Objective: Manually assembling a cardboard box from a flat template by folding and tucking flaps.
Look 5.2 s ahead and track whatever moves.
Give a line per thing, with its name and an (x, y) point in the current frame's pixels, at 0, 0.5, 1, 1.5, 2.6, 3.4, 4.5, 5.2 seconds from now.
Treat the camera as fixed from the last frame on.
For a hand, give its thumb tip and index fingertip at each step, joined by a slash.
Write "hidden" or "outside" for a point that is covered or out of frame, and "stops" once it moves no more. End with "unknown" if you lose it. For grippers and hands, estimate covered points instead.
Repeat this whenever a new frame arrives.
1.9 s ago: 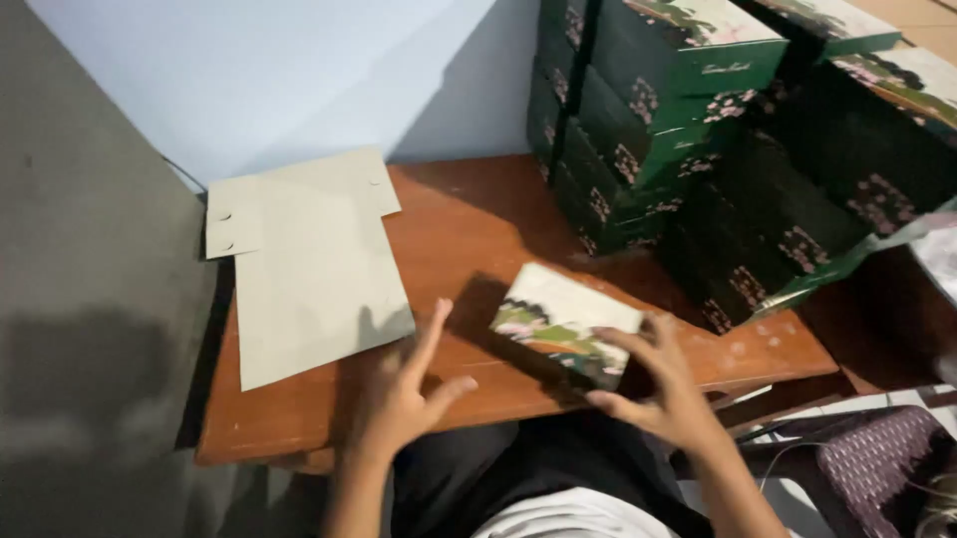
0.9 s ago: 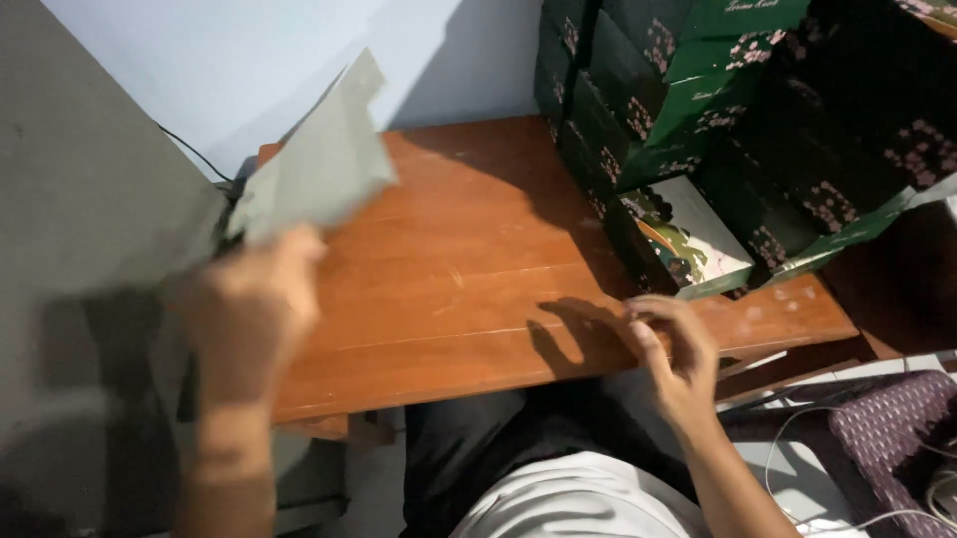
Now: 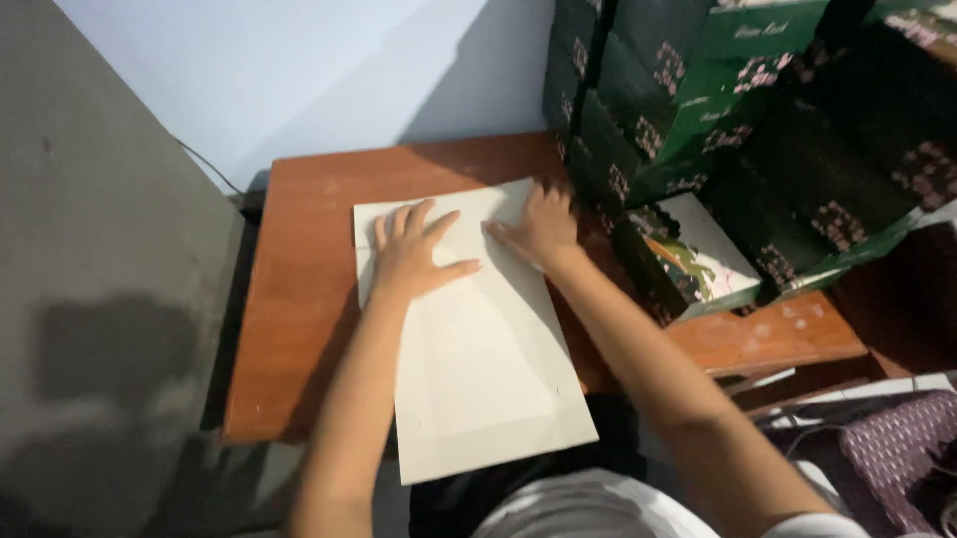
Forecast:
flat cardboard box template: (473, 321) (491, 314) (492, 313) (490, 313) (489, 312) (491, 310) (478, 306) (479, 310)
left hand: (481, 270)/(452, 219) (493, 258)/(438, 167) (497, 253)/(469, 201) (482, 235)/(473, 197) (463, 230)/(433, 200) (464, 239)/(434, 211) (496, 274)/(489, 192) (492, 261)/(489, 238)
right hand: (489, 228)/(533, 185) (497, 241)/(484, 216) (486, 218)/(477, 162) (505, 253)/(488, 208) (500, 198)/(524, 180) (504, 200)/(529, 184) (505, 255)/(494, 244) (523, 272)/(507, 208)

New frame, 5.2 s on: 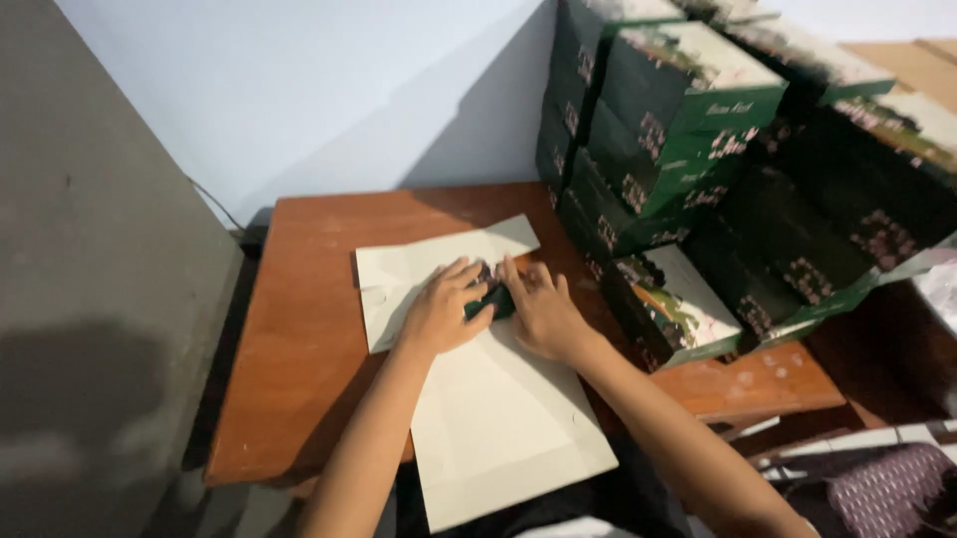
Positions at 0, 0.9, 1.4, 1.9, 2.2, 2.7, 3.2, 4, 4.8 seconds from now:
flat cardboard box template: (481, 359) (486, 336) (480, 319) (476, 318) stops
left hand: (494, 311)/(491, 288) (474, 279)/(451, 242) (441, 311)/(436, 275) (473, 305)/(438, 267) (468, 301)/(443, 265) (456, 302)/(441, 282) (391, 279)/(399, 243) (497, 335)/(507, 294) (498, 339)/(492, 291)
right hand: (523, 322)/(509, 260) (503, 302)/(521, 243) (525, 291)/(523, 269) (474, 297)/(457, 260) (469, 296)/(471, 247) (474, 295)/(471, 248) (523, 330)/(553, 298) (510, 346)/(517, 282) (507, 359)/(511, 273)

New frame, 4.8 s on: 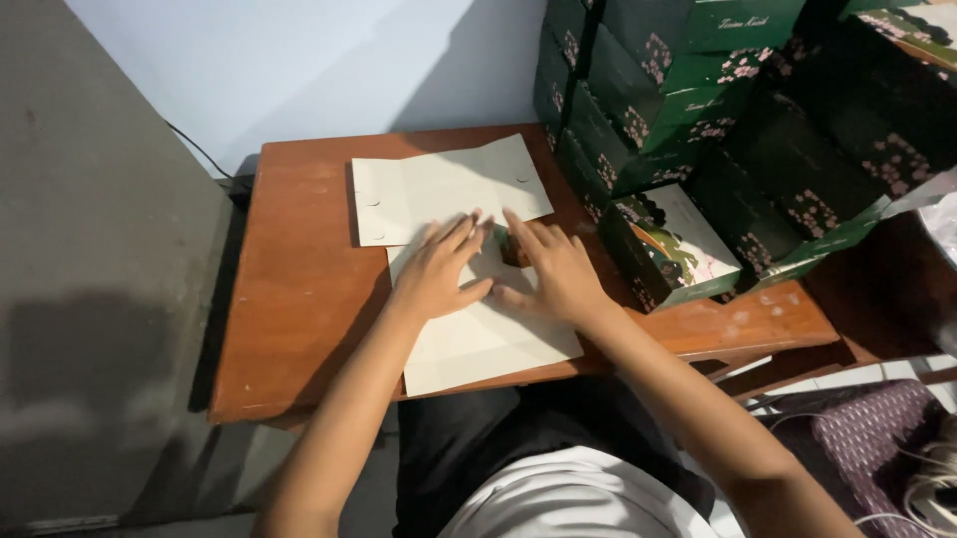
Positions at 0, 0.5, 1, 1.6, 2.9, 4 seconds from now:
left hand: (495, 281)/(488, 232) (448, 293)/(425, 259) (466, 297)/(441, 256) (469, 299)/(429, 276) (515, 326)/(521, 284) (469, 335)/(396, 308)
right hand: (504, 300)/(508, 212) (523, 256)/(528, 221) (523, 255)/(524, 232) (523, 255)/(529, 233) (521, 310)/(527, 251) (547, 297)/(590, 237)

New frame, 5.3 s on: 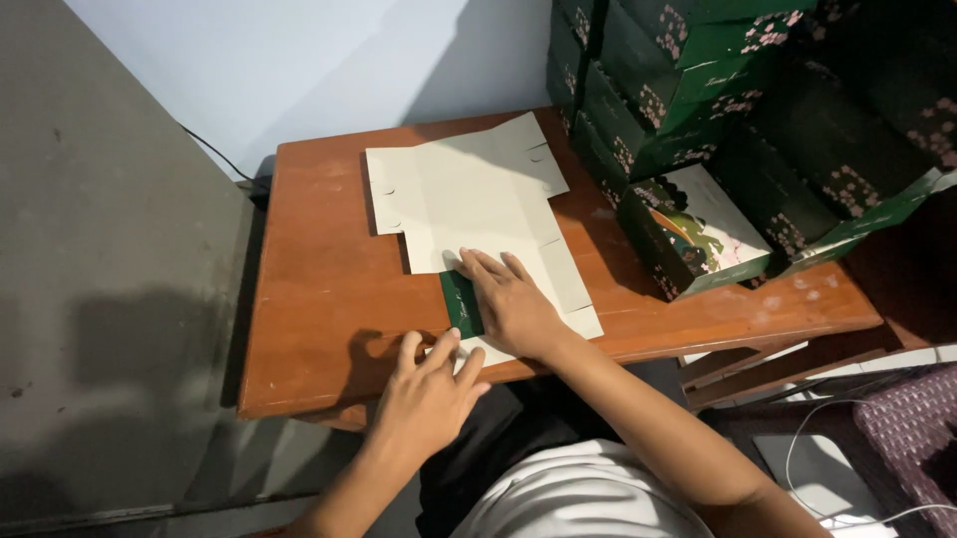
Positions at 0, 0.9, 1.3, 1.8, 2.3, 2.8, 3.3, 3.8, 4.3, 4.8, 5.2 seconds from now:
left hand: (487, 385)/(471, 350) (546, 357)/(527, 313) (543, 357)/(537, 312) (541, 349)/(539, 305) (467, 356)/(431, 332) (500, 376)/(488, 337) (478, 376)/(481, 375) (424, 358)/(457, 333) (482, 315)/(494, 313) (480, 320)/(466, 306) (468, 338)/(439, 316)
right hand: (482, 295)/(462, 253) (563, 338)/(567, 307) (550, 348)/(550, 301) (573, 378)/(566, 330) (567, 307)/(571, 277) (560, 322)/(568, 284) (563, 321)/(573, 284) (567, 333)/(560, 297) (526, 292)/(537, 255) (542, 297)/(541, 257) (564, 309)/(573, 276)

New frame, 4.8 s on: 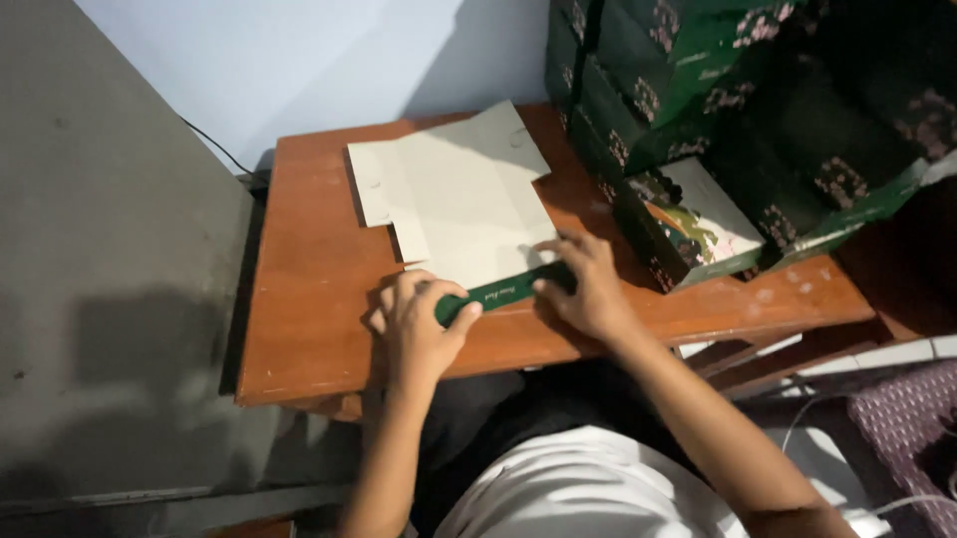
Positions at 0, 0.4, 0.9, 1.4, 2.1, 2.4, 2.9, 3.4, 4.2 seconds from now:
left hand: (476, 311)/(463, 297) (464, 327)/(435, 306) (421, 221)/(399, 187) (481, 267)/(455, 234) (438, 293)/(390, 247) (438, 318)/(420, 292) (425, 239)/(379, 221) (474, 270)/(443, 242) (433, 265)/(379, 230)
right hand: (538, 288)/(537, 249) (559, 300)/(569, 268) (506, 186)/(528, 167) (473, 270)/(474, 211) (520, 255)/(543, 205) (548, 278)/(553, 256) (527, 206)/(543, 195) (477, 264)/(494, 203) (517, 238)/(547, 189)

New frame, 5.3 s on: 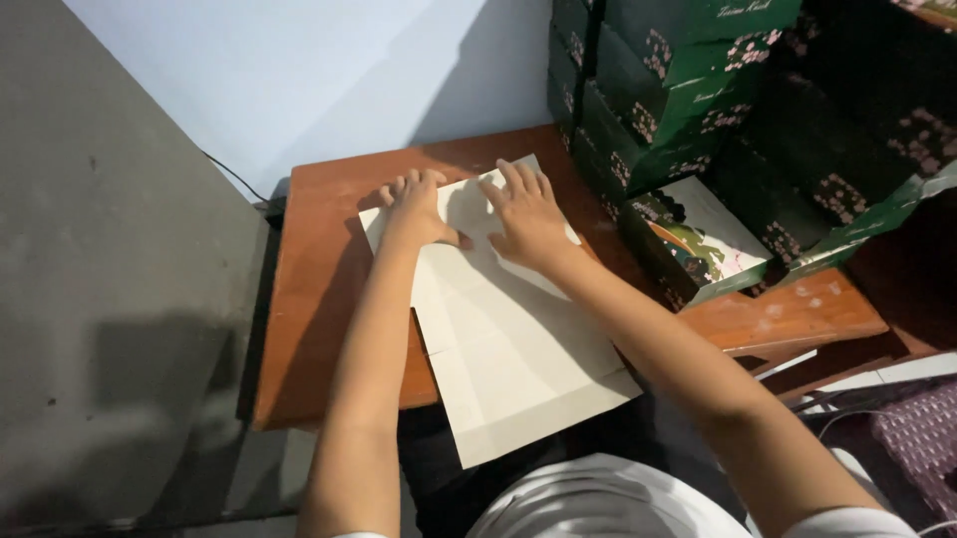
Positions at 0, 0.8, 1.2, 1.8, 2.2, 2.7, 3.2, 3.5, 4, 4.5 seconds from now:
flat cardboard box template: (493, 302) (498, 323) (498, 317) (497, 304) (495, 306) (501, 299) (501, 298) (494, 313) (456, 281) (453, 279)
left hand: (457, 249)/(442, 182) (487, 287)/(463, 237) (415, 298)/(377, 263) (403, 251)/(382, 247) (483, 291)/(471, 233) (507, 284)/(480, 208) (505, 264)/(484, 224) (499, 268)/(511, 260) (433, 235)/(446, 221) (473, 284)/(463, 236)
right hand: (493, 240)/(483, 186) (501, 270)/(476, 231) (538, 249)/(542, 205) (541, 276)/(566, 218) (528, 263)/(528, 232) (534, 244)/(521, 220) (540, 259)/(528, 240) (537, 283)/(530, 247) (514, 372)/(502, 317) (490, 308)/(492, 294)

